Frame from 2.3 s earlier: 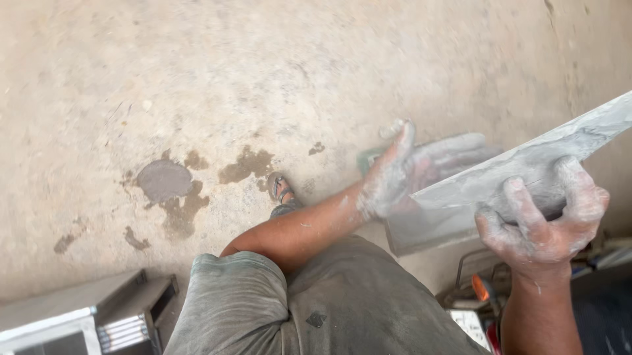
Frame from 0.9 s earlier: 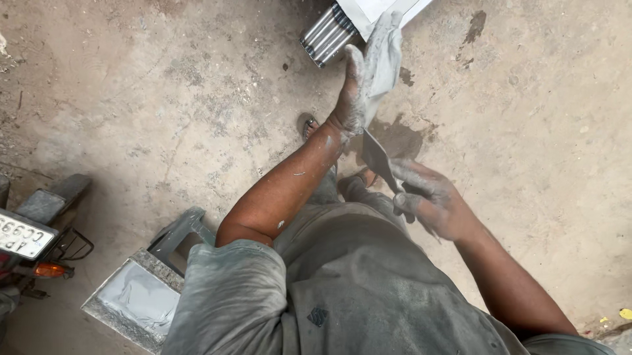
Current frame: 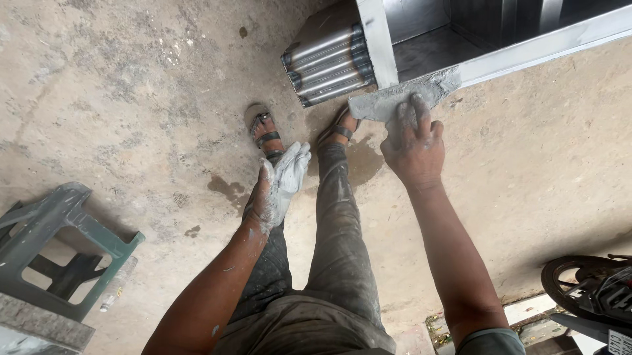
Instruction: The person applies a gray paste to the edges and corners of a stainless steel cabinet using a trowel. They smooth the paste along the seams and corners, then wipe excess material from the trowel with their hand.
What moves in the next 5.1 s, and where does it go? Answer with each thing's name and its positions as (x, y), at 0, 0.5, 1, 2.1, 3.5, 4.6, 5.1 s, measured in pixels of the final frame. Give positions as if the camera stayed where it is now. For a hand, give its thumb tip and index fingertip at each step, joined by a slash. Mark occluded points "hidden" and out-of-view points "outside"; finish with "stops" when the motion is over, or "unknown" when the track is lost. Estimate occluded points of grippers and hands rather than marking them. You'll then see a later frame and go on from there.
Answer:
wide paste-covered trowel: (405, 100) (410, 107) (428, 121) (537, 104) (363, 99) (336, 47) outside
left hand: (259, 156)/(299, 139) (311, 166)/(347, 163) (321, 164)/(352, 162) (379, 140)/(400, 147) (247, 20)/(252, 79) outside/(223, 6) outside
right hand: (396, 139)/(405, 108) (402, 143)/(403, 120) (425, 139)/(421, 119) (514, 131)/(525, 103) (314, 102)/(349, 95) (298, 37)/(344, 24) (282, 2)/outside

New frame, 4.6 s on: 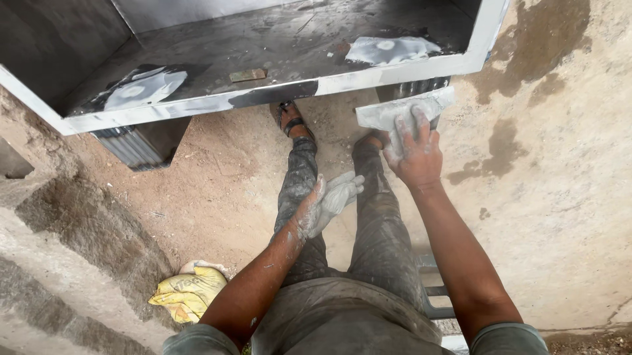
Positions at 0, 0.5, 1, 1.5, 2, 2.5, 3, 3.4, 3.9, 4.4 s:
wide paste-covered trowel: (406, 111) (372, 91) (350, 132) (359, 95) (406, 85) (439, 87) (262, 97) (434, 88) (491, 172) outside
left hand: (316, 176)/(351, 174) (296, 182)/(330, 182) (263, 170)/(304, 173) (275, 172)/(313, 175) (293, 173)/(329, 174) (308, 166)/(342, 170) (308, 175)/(336, 177) (307, 134)/(344, 132) (348, 53)/(469, 32) (325, 140)/(373, 130)
right hand: (385, 135)/(394, 104) (362, 136)/(367, 111) (335, 156)/(339, 128) (341, 143)/(346, 114) (386, 132)/(396, 99) (419, 129)/(428, 98) (258, 143)/(264, 101) (427, 134)/(449, 84) (481, 201)/(473, 177) outside/(537, 0)

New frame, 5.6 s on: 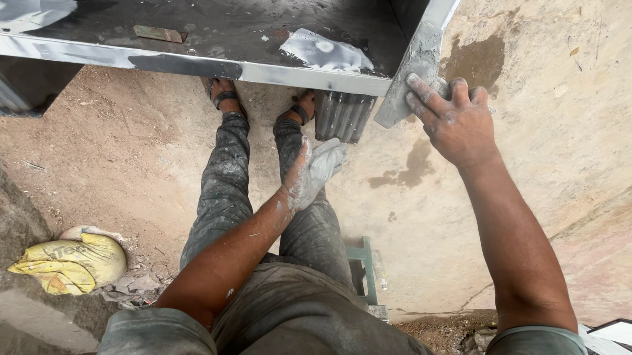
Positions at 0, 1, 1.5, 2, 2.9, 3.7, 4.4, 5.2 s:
wide paste-covered trowel: (415, 75) (427, 93) (416, 144) outside outside outside outside outside
left hand: (303, 140)/(338, 142) (285, 139)/(323, 145) (224, 165)/(274, 164) (42, 172)/(98, 153) outside/(16, 136) outside outside outside
right hand: (429, 120)/(414, 99) (421, 116)/(422, 98) (382, 193)/(379, 134) outside outside outside outside outside

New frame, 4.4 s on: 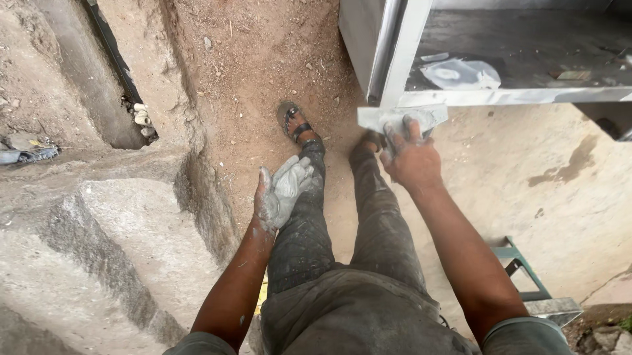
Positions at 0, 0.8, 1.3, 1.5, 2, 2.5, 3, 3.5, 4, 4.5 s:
wide paste-covered trowel: (401, 118) (420, 105) (446, 118) (458, 116) (500, 109) (455, 125) (407, 131) (425, 104) (464, 101) (511, 101)
left hand: (259, 167)/(297, 159) (314, 163)/(346, 164) (335, 163)/(360, 168) (345, 162)/(370, 167) (381, 160)/(402, 167) (383, 174)/(399, 180) (336, 177)/(358, 181) (335, 173)/(355, 177) (353, 172)/(370, 178) (379, 167)/(394, 172)
right hand: (385, 156)/(389, 130) (401, 144)/(411, 121) (426, 138)/(437, 119) (439, 139)/(449, 120) (470, 136)/(486, 118) (437, 157)/(445, 140) (389, 161)/(396, 133) (404, 143)/(414, 116) (443, 139)/(455, 112) (480, 139)/(498, 111)

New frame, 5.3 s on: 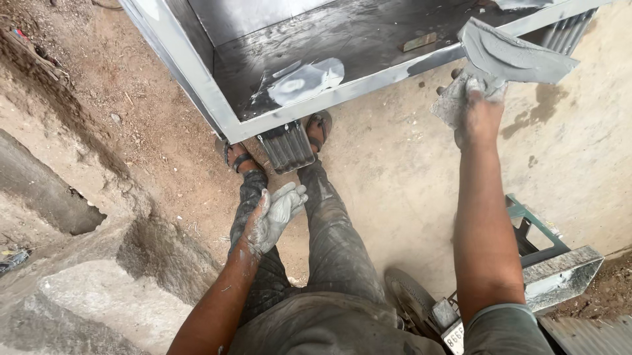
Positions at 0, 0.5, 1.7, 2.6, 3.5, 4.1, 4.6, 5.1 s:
wide paste-covered trowel: (512, 59) (297, 117) (270, 198) (301, 249) outside (344, 243) (389, 86) (490, 126)
left hand: (261, 191)/(293, 185) (186, 180)/(218, 155) (181, 152)/(203, 129) (167, 213)/(196, 169) unknown
right hand: (466, 88)/(476, 70) (284, 144)/(285, 138) (262, 226)/(255, 212) (302, 277)/(294, 256) outside (368, 242)/(355, 243) (429, 119)/(403, 101) (479, 150)/(493, 117)

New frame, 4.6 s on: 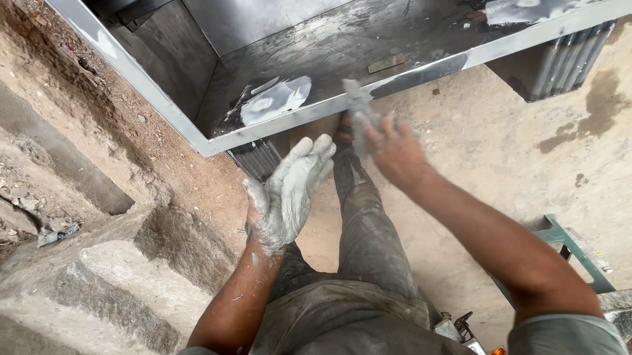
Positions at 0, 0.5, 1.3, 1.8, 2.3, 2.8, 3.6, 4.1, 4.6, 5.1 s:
wide paste-covered trowel: (359, 115) (469, 163) (102, 165) outside hidden hidden hidden hidden hidden hidden
left hand: (241, 181)/(307, 136) (175, 256)/(245, 213) outside unknown
right hand: (400, 152)/(374, 131) (454, 188)/(473, 154) (138, 206)/(111, 161) outside unknown

